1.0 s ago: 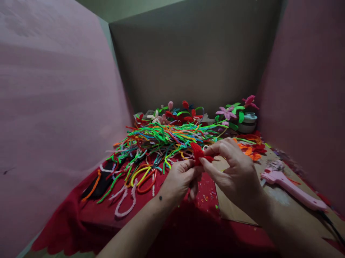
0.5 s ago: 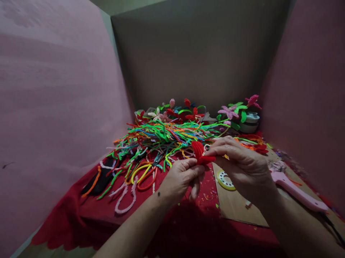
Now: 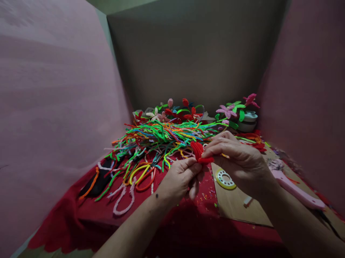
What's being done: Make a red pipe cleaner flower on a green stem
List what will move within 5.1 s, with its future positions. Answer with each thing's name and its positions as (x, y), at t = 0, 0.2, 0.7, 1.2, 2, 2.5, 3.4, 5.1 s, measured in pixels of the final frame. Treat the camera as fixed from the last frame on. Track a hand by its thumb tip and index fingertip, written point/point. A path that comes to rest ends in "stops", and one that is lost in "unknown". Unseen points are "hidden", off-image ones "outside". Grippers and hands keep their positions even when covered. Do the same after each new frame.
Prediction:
red pipe cleaner flower: (199, 153) (198, 153) (205, 163) (213, 172) (206, 162) (201, 165) (204, 160) (187, 126)
left hand: (202, 163)/(202, 178) (202, 160)/(201, 173) (198, 166)/(199, 178) (201, 175)/(207, 187) (207, 167)/(198, 189) (198, 181)/(206, 195) (207, 174)/(202, 189) (195, 138)/(198, 146)
right hand: (210, 155)/(204, 160) (210, 156)/(203, 156) (207, 168)/(207, 164) (214, 174)/(215, 174) (220, 169)/(214, 165) (216, 166)/(216, 171) (212, 174)/(211, 168) (222, 183)/(212, 167)

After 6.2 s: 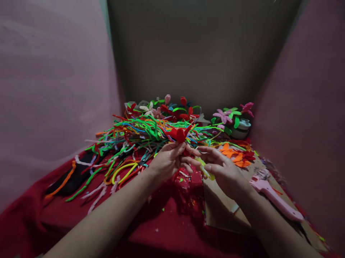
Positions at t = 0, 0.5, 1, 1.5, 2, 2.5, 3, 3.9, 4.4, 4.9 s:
red pipe cleaner flower: (180, 134) (177, 131) (182, 136) (187, 142) (188, 142) (199, 141) (200, 145) (202, 150) (203, 146) (200, 145)
yellow and white thread spool: (205, 169) (211, 174) (215, 171) (217, 174) hidden hidden hidden (207, 171) (202, 172) (201, 169)
left hand: (189, 144)/(192, 152) (186, 143)/(190, 150) (191, 149)/(192, 157) (193, 152)/(199, 161) (194, 150)/(197, 161) (202, 150)/(198, 164) (202, 161)/(197, 170) (204, 168)/(201, 179) (197, 156)/(197, 168) (194, 149)/(194, 163)
right hand: (204, 165)/(201, 150) (207, 165)/(199, 161) (213, 159)/(205, 155) (210, 161)/(203, 164) (204, 167)/(205, 171) (203, 155)/(198, 161) (200, 155)/(197, 158) (200, 162)/(198, 162) (196, 155)/(195, 152) (193, 156)/(195, 150)

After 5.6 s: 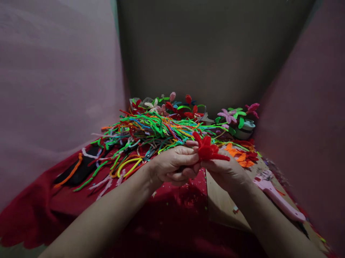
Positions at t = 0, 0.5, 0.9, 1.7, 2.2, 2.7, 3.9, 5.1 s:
red pipe cleaner flower: (208, 150) (211, 148) (211, 146) (216, 145) (218, 145) (213, 146) (206, 142) (212, 147)
left hand: (201, 157)/(196, 168) (202, 152)/(197, 160) (201, 150)/(198, 150) (197, 158)/(203, 155) (196, 159)/(205, 151) (195, 158)/(204, 148) (198, 151)/(200, 156) (202, 157)/(197, 170)
right hand: (202, 163)/(198, 152) (202, 155)/(202, 149) (203, 153)/(205, 150) (205, 152)/(205, 150) (207, 153)/(206, 152) (204, 154)/(204, 149) (202, 151)/(203, 146) (204, 158)/(199, 152)

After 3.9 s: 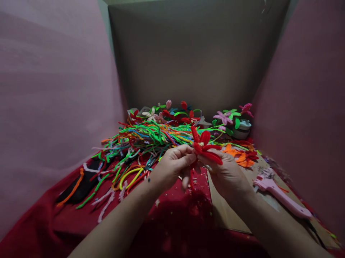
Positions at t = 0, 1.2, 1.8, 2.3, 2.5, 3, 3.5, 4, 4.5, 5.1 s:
red pipe cleaner flower: (203, 146) (208, 151) (209, 148) (206, 148) (205, 148) (204, 148) (203, 150) (202, 149) (204, 153) (205, 151)
left hand: (196, 156)/(199, 161) (200, 162)/(197, 175) (202, 162)/(199, 168) (194, 163)/(201, 156) (193, 161)/(200, 157) (196, 158)/(194, 159) (194, 158)/(196, 163) (196, 159)/(196, 167) (199, 164)/(199, 174) (201, 159)/(198, 171)
right hand: (200, 156)/(200, 151) (202, 163)/(197, 158) (200, 157)/(203, 153) (197, 155)/(197, 150) (195, 155)/(195, 151) (199, 156)/(197, 152) (199, 157)/(201, 153) (200, 157)/(200, 154) (204, 165)/(202, 167) (203, 161)/(200, 158)

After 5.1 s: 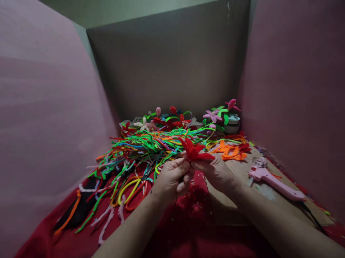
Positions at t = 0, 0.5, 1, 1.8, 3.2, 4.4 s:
left hand: (190, 162)/(190, 174) (194, 166)/(193, 166) (189, 163)/(192, 169) (195, 167)/(193, 172) (192, 162)/(191, 171) (189, 164)/(192, 171)

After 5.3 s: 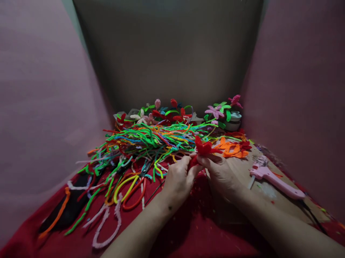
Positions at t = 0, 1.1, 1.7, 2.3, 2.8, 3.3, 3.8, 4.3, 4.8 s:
red pipe cleaner flower: (204, 149) (211, 150) (211, 157) (210, 162) (203, 177) (200, 184) (206, 161) (206, 162) (209, 148)
left hand: (199, 164)/(198, 167) (196, 159)/(195, 157) (206, 166)/(209, 179) (193, 157)/(194, 167) (202, 153)/(201, 161) (216, 163)/(210, 169) (215, 188)/(217, 183) (201, 175)/(198, 191) (198, 171)/(194, 160)
right hand: (198, 158)/(195, 155) (203, 160)/(203, 163) (207, 165)/(203, 173) (206, 170)/(201, 172) (196, 178)/(195, 185) unknown

